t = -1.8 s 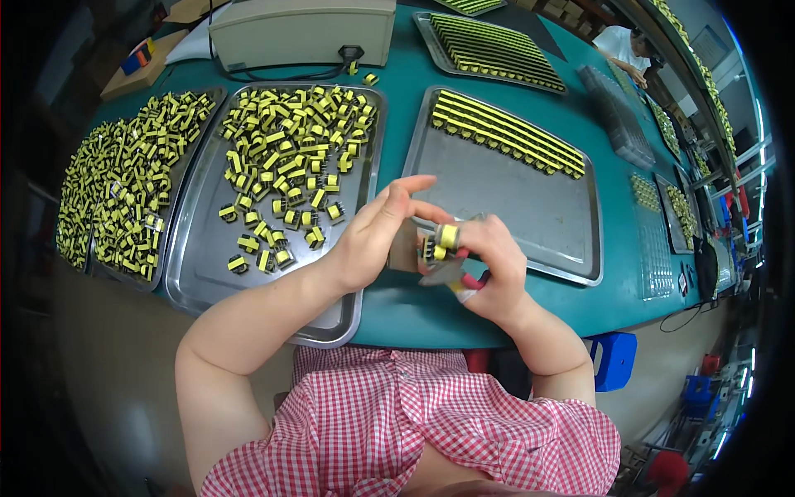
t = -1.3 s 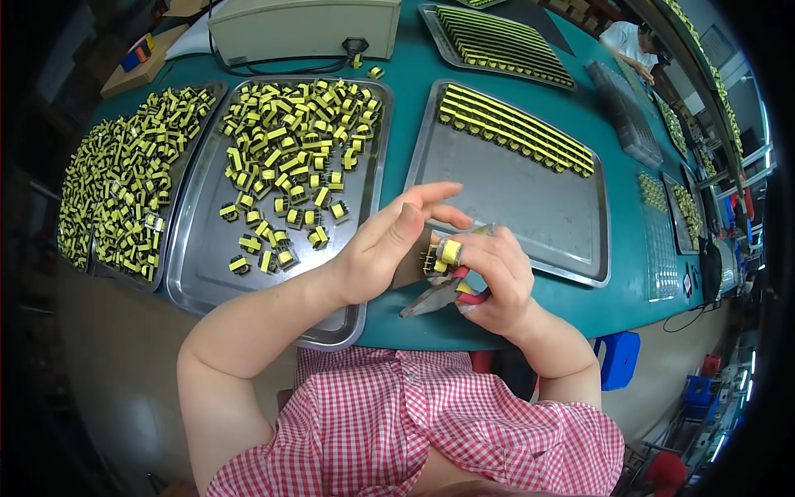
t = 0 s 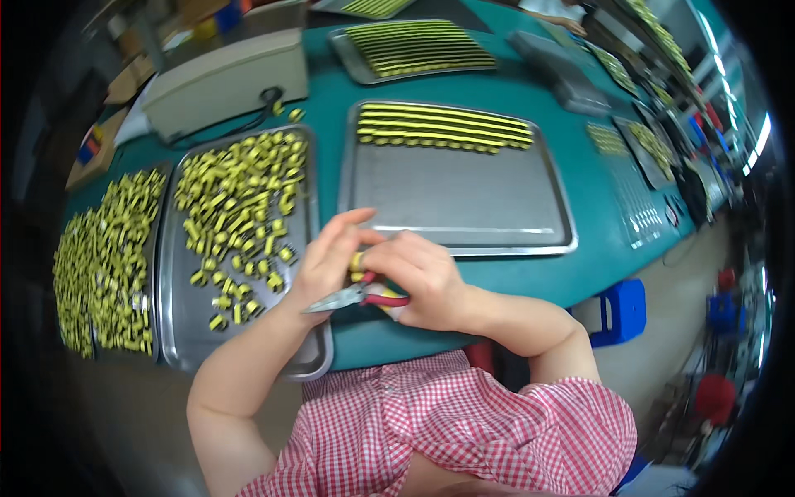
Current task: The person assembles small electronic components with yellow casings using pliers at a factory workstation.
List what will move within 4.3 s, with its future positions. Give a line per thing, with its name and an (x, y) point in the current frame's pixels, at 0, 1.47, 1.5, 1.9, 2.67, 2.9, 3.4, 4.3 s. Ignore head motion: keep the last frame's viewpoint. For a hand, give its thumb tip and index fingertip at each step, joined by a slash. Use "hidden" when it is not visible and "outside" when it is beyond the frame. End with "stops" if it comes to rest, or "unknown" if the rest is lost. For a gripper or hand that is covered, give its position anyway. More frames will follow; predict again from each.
red-handled needle-nose pliers: (355, 294) (515, 149) (515, 149) (512, 141) (532, 133) (506, 136) (409, 196) (396, 223)
small yellow and black transformer: (356, 273) (512, 162) (512, 162) (510, 155) hidden hidden hidden hidden
small flat brownish metal block: hidden hidden hidden (291, 252) hidden hidden hidden (329, 252)
left hand: (348, 228)/(372, 215) (302, 199)/(319, 200) (301, 199)/(318, 200) (290, 192)/(312, 196) (284, 244)/(276, 226) (296, 264)/(286, 245) (293, 254)/(284, 235) (358, 262)/(351, 231)
right hand: (376, 286)/(369, 263) (515, 167)/(523, 152) (515, 167)/(521, 151) (516, 159)/(520, 147) (523, 143)/(532, 132) (494, 150)/(506, 135) (408, 224)/(407, 197) (389, 254)/(384, 228)

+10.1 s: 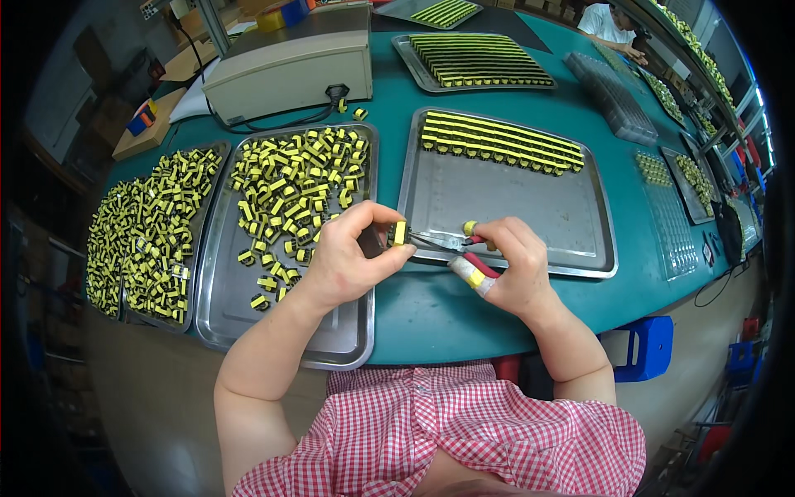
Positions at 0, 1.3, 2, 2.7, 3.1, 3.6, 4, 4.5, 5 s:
red-handled needle-nose pliers: (455, 245) (453, 249) (463, 227) (455, 245) (456, 243) (458, 252) (459, 250) (467, 225) (471, 226)
small yellow and black transformer: (399, 234) (403, 236) (420, 238) (406, 227) (406, 230) (408, 233) (408, 231) (425, 241) (447, 263)
small flat brownish metal block: (370, 241) (376, 245) (387, 244) (376, 238) (375, 240) (379, 244) (380, 242) (389, 248) (409, 265)
left hand: (403, 252)/(397, 224) (411, 251)/(400, 227) (420, 255)/(424, 224) (407, 249)/(407, 215) (413, 251)/(408, 219) (413, 252)/(409, 221) (414, 251)/(409, 220) (421, 256)/(426, 227) (438, 280)/(451, 232)
right hand: (462, 261)/(476, 230) (455, 266)/(473, 237) (452, 261)/(446, 248) (456, 268)/(469, 234) (458, 266)/(471, 233) (464, 266)/(476, 240) (462, 267)/(474, 241) (461, 252)/(446, 247) (469, 256)/(442, 252)

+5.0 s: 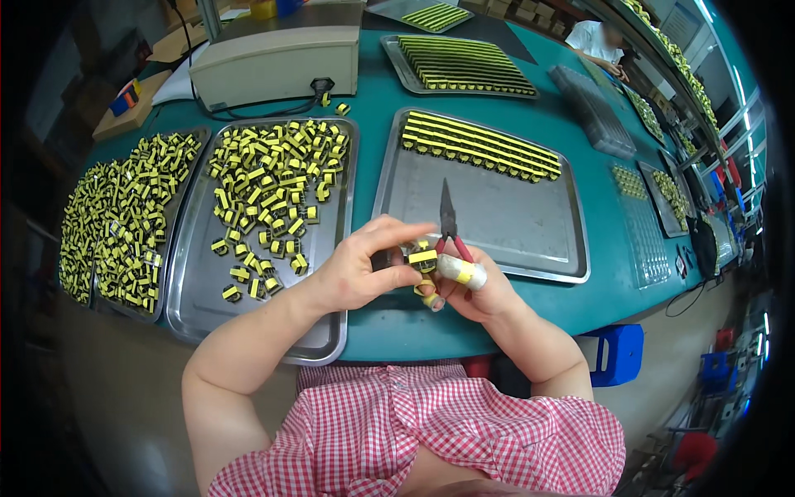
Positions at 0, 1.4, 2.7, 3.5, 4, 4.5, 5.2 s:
red-handled needle-nose pliers: (448, 224) (401, 308) (403, 316) (401, 321) (382, 305) (552, 176) (551, 181)
small yellow and black transformer: (422, 260) (401, 286) (398, 288) (398, 292) (388, 286) (488, 230) (548, 193)
small flat brownish metal block: (385, 260) (388, 288) (385, 286) (385, 295) (360, 272) (337, 251) (335, 254)
left hand: (413, 276)/(428, 229) (392, 244)/(424, 223) (379, 226)/(436, 230) (388, 236)/(438, 237) (394, 238)/(414, 237) (353, 196)/(371, 199) (354, 199)/(368, 204)
right hand: (446, 254)/(418, 249) (415, 300)/(416, 271) (415, 298)/(417, 274) (413, 306)/(412, 277) (403, 298)/(405, 273) (549, 192)/(559, 187) (548, 194)/(557, 182)

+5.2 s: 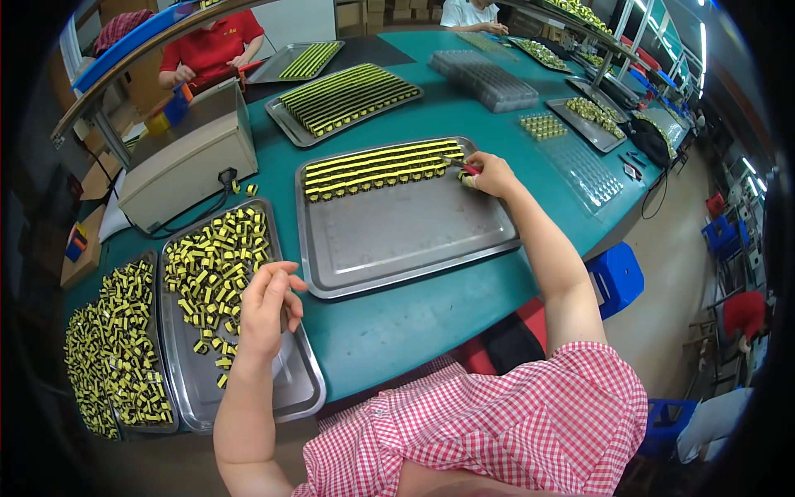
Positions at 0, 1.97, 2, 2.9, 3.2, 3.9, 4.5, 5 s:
red-handled needle-nose pliers: (462, 165) (340, 262) (343, 261) (357, 267) stops
small yellow and black transformer: hidden (336, 296) (337, 295) (304, 275) stops
small flat brownish metal block: (284, 319) (313, 314) (312, 312) (281, 292) stops
left hand: (278, 270)/(294, 267) (338, 307)/(330, 278) (340, 307)/(331, 278) (308, 287)/(302, 261) stops
right hand: (464, 178)/(469, 162) (345, 287)/(335, 269) (346, 288)/(335, 271) (367, 280)/(370, 252) stops

